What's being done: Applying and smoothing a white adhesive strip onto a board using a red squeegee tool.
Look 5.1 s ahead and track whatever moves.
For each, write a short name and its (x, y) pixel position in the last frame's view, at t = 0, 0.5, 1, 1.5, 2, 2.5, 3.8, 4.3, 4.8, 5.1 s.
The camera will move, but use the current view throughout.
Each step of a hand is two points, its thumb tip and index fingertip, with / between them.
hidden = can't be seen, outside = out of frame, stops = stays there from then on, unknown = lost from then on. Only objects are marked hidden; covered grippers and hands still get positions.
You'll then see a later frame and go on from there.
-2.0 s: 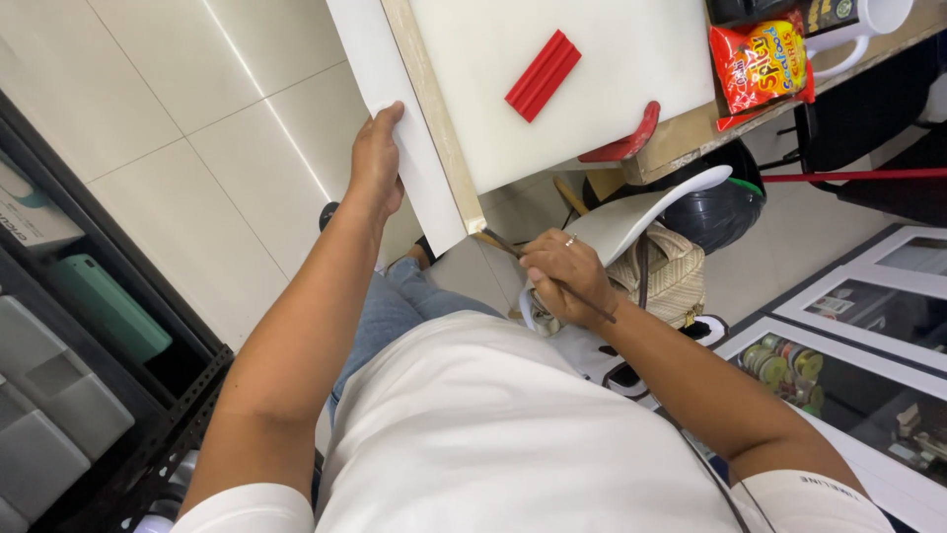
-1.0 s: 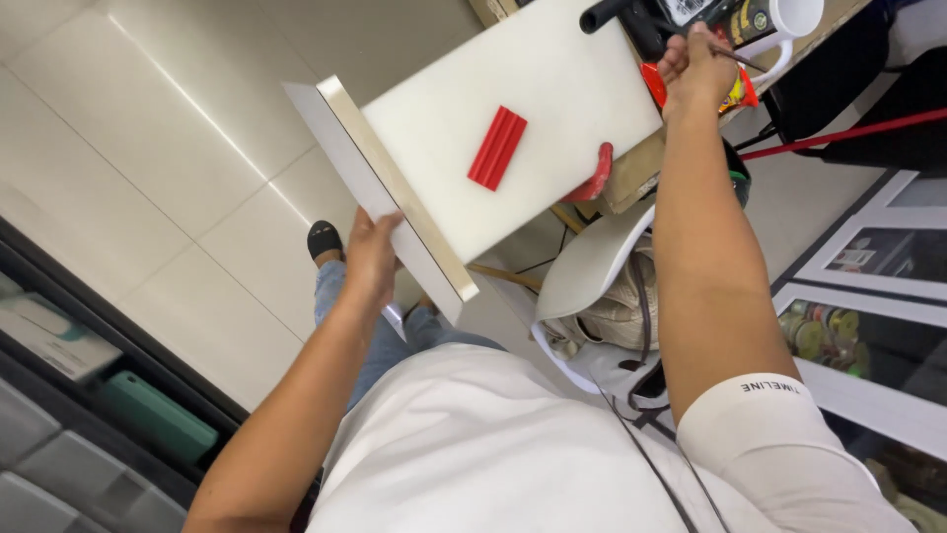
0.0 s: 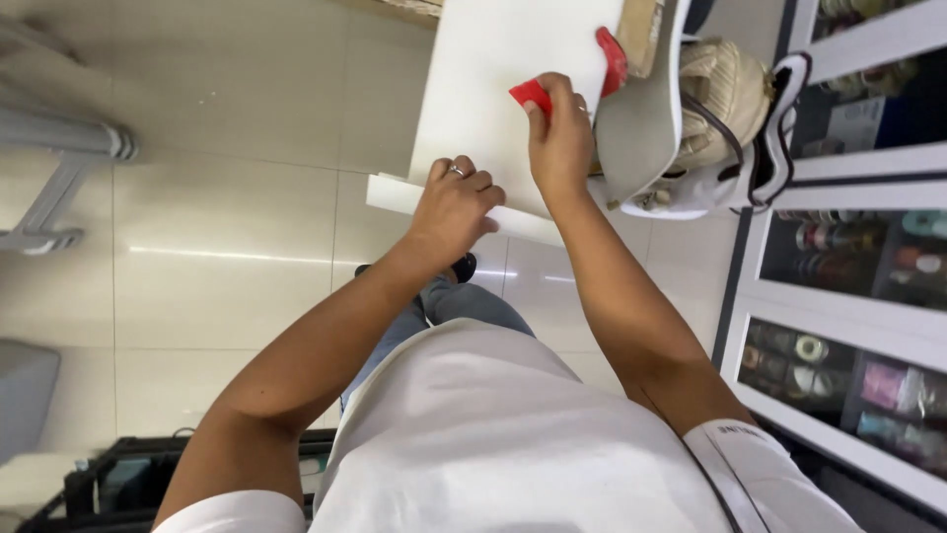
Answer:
white folded cardboard strip: (471, 210) (486, 206) (485, 202) (479, 197) (479, 203) (483, 200) (483, 204) (478, 201) (479, 201) (507, 213)
red squeegee: (534, 98) (478, 263) (477, 261) (481, 252) (517, 231) (498, 220) (499, 222) (570, 237) (501, 211) (571, 244)
left hand: (490, 226)/(496, 202) (485, 203)/(484, 190) (482, 198)/(484, 188) (446, 236)/(484, 211) (449, 227)/(486, 192) (450, 224)/(485, 189) (452, 225)/(488, 191) (441, 224)/(463, 165) (394, 220)/(352, 131) (436, 226)/(410, 163)
right hand: (528, 107)/(541, 88) (474, 228)/(464, 242) (493, 214)/(463, 230) (487, 213)/(467, 234) (503, 241)/(538, 224) (521, 244)/(530, 214) (519, 239)/(534, 214) (551, 247)/(580, 229) (484, 235)/(501, 215) (551, 246)/(574, 230)

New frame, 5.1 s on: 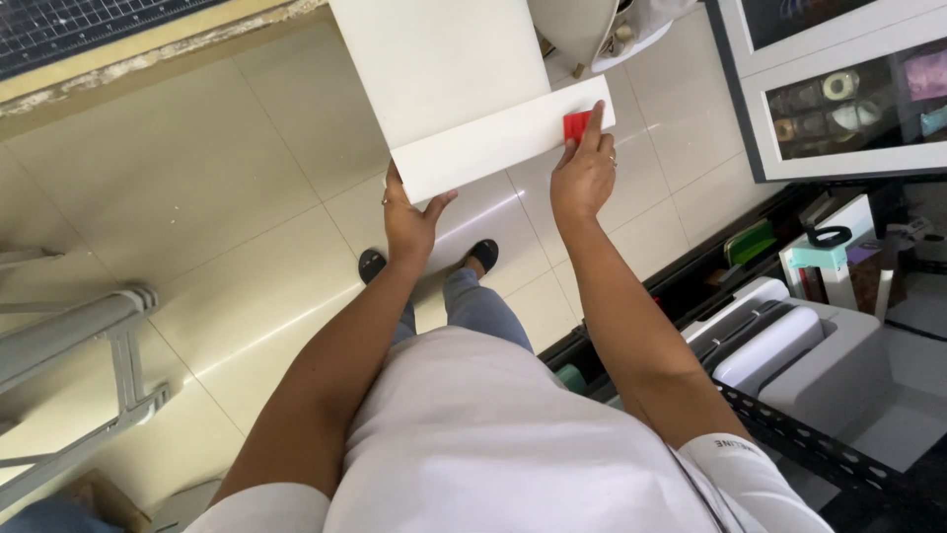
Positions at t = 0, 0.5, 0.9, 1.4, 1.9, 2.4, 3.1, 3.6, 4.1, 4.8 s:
red squeegee: (579, 129) (445, 163) (395, 188) (417, 200) (396, 179) (407, 200) (420, 159) (416, 196) (419, 184) (449, 158)
left hand: (453, 192)/(394, 151) (446, 184)/(394, 143) (434, 192)/(393, 151) (440, 195)/(405, 155) (441, 197)/(395, 159) (442, 197)/(403, 157) (441, 193)/(402, 161) (439, 199)/(402, 163) (443, 199)/(402, 166) (435, 200)/(408, 174)
right hand: (561, 143)/(575, 114) (460, 184)/(460, 145) (424, 197)/(408, 160) (428, 197)/(406, 184) (413, 179)/(382, 170) (414, 193)/(388, 189) (440, 171)/(426, 135) (421, 193)/(406, 190) (438, 180)/(424, 172) (473, 176)/(469, 146)

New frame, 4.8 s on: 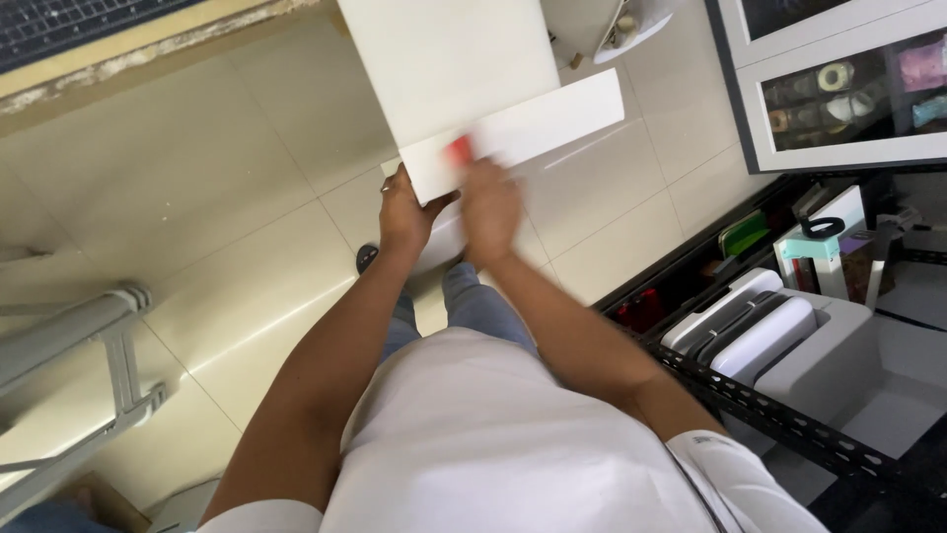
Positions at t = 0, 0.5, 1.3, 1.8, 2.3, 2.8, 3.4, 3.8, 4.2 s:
white folded cardboard strip: (513, 135) (519, 123) (510, 134) (517, 130) (515, 123) (514, 129) (481, 143) (462, 151) (457, 156)
red squeegee: (462, 152) (467, 149) (524, 136) (431, 172) (429, 169) (431, 167) (434, 173) (480, 141) (471, 159)
left hand: (447, 195)/(418, 168) (448, 192)/(420, 165) (453, 191)/(418, 169) (445, 193)/(416, 173) (440, 194)/(416, 174) (440, 194)/(413, 173) (416, 204)/(386, 185) (398, 212)/(366, 191) (396, 215)/(364, 194)
right hand: (485, 170)/(483, 140) (492, 169)/(490, 149) (517, 158)/(530, 130) (445, 188)/(454, 151) (438, 192)/(450, 151) (434, 185)/(442, 140) (472, 189)/(466, 153) (500, 159)/(504, 148) (494, 171)/(498, 140)

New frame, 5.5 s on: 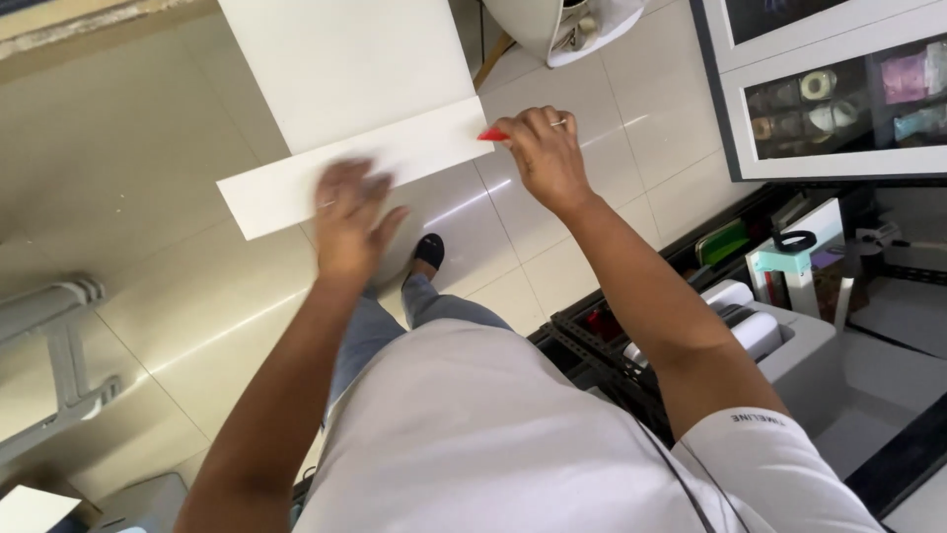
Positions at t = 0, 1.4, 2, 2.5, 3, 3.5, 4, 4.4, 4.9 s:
white folded cardboard strip: (358, 164) (365, 172) (363, 174) (347, 176) (355, 174) (418, 148) stops
red squeegee: (499, 136) (500, 133) (476, 126) (415, 144) (379, 140) (438, 145) (409, 144) (392, 169) (353, 156)
left hand: (401, 209)/(383, 176) (450, 171)/(444, 154) (414, 184)/(397, 164) (412, 183)/(387, 167) (356, 208)/(224, 193) (390, 196)/(304, 177) (390, 199)/(312, 182) (388, 199)/(312, 182) (383, 202)/(312, 182)
right hand: (500, 143)/(493, 131) (499, 139)/(494, 127) (490, 123)/(463, 110) (432, 145)/(403, 130) (393, 144)/(363, 114) (447, 151)/(428, 133) (421, 150)/(403, 131) (402, 173)/(384, 160) (368, 165)/(357, 155)

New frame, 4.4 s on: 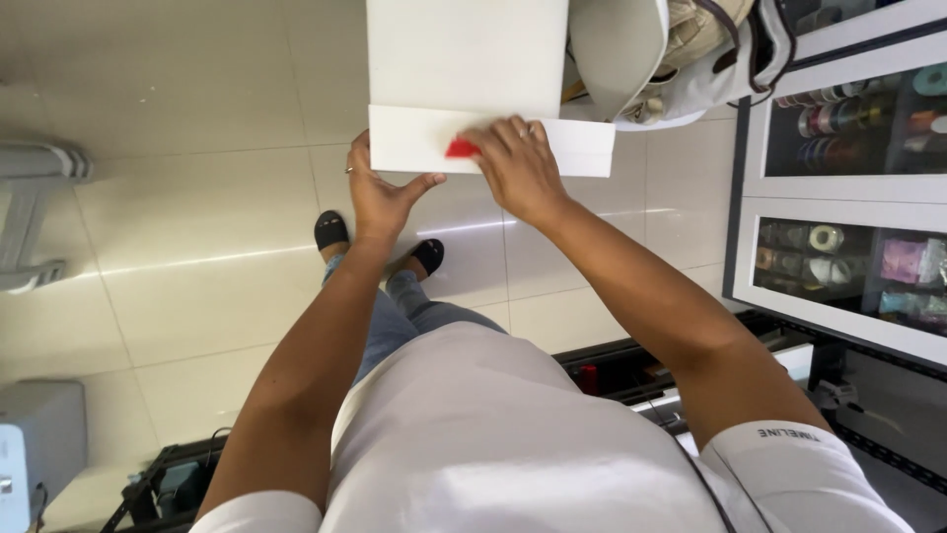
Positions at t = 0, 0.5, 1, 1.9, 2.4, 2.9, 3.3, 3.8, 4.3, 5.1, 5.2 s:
red squeegee: (465, 148) (434, 121) (417, 152) (391, 161) (516, 136) (440, 133) (400, 135) (382, 135) (566, 161) (538, 159) (436, 147)
left hand: (447, 175)/(381, 130) (440, 177)/(381, 130) (440, 177)/(384, 133) (431, 172)/(390, 135) (438, 176)/(387, 133) (438, 174)/(386, 133) (437, 173)/(389, 134) (428, 171)/(387, 136) (420, 171)/(385, 124) (404, 167)/(382, 115) (403, 169)/(385, 115)
right hand: (473, 155)/(461, 137) (446, 134)/(438, 121) (427, 162)/(413, 142) (409, 154)/(388, 143) (522, 145)/(518, 126) (451, 144)/(442, 125) (416, 147)/(402, 123) (394, 143)/(383, 124) (550, 167)/(574, 145) (514, 169)/(538, 150) (440, 170)/(462, 140)

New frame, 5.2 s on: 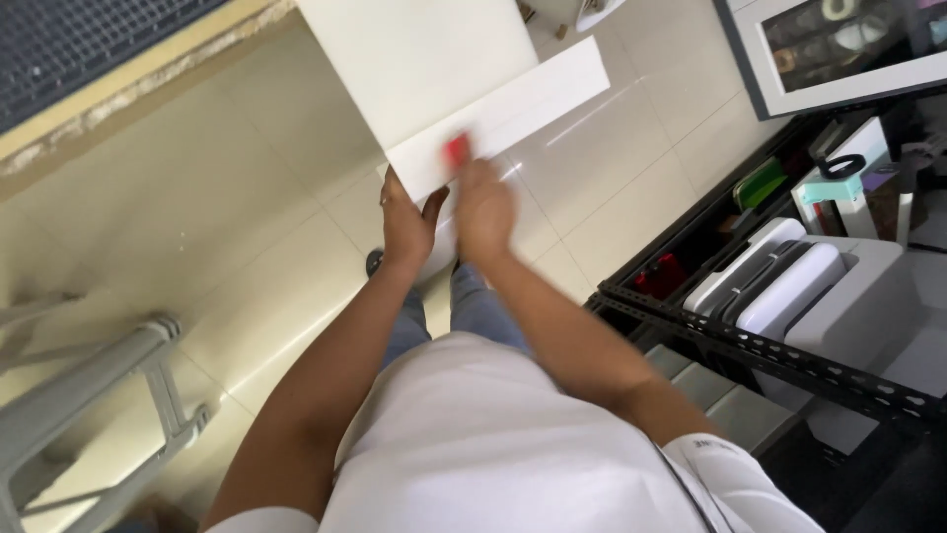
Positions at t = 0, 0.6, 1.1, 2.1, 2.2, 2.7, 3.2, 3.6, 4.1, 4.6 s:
red squeegee: (457, 152) (545, 115) (417, 180) (430, 167) (419, 156) (426, 181) (413, 177) (422, 205) (531, 108) (454, 148)
right hand: (471, 169)/(476, 134) (527, 139)/(549, 109) (444, 189)/(443, 152) (441, 161)/(423, 158) (436, 158)/(417, 153) (429, 183)/(422, 179) (423, 181)/(415, 175) (426, 187)/(417, 189) (525, 129)/(527, 107) (469, 170)/(471, 147)

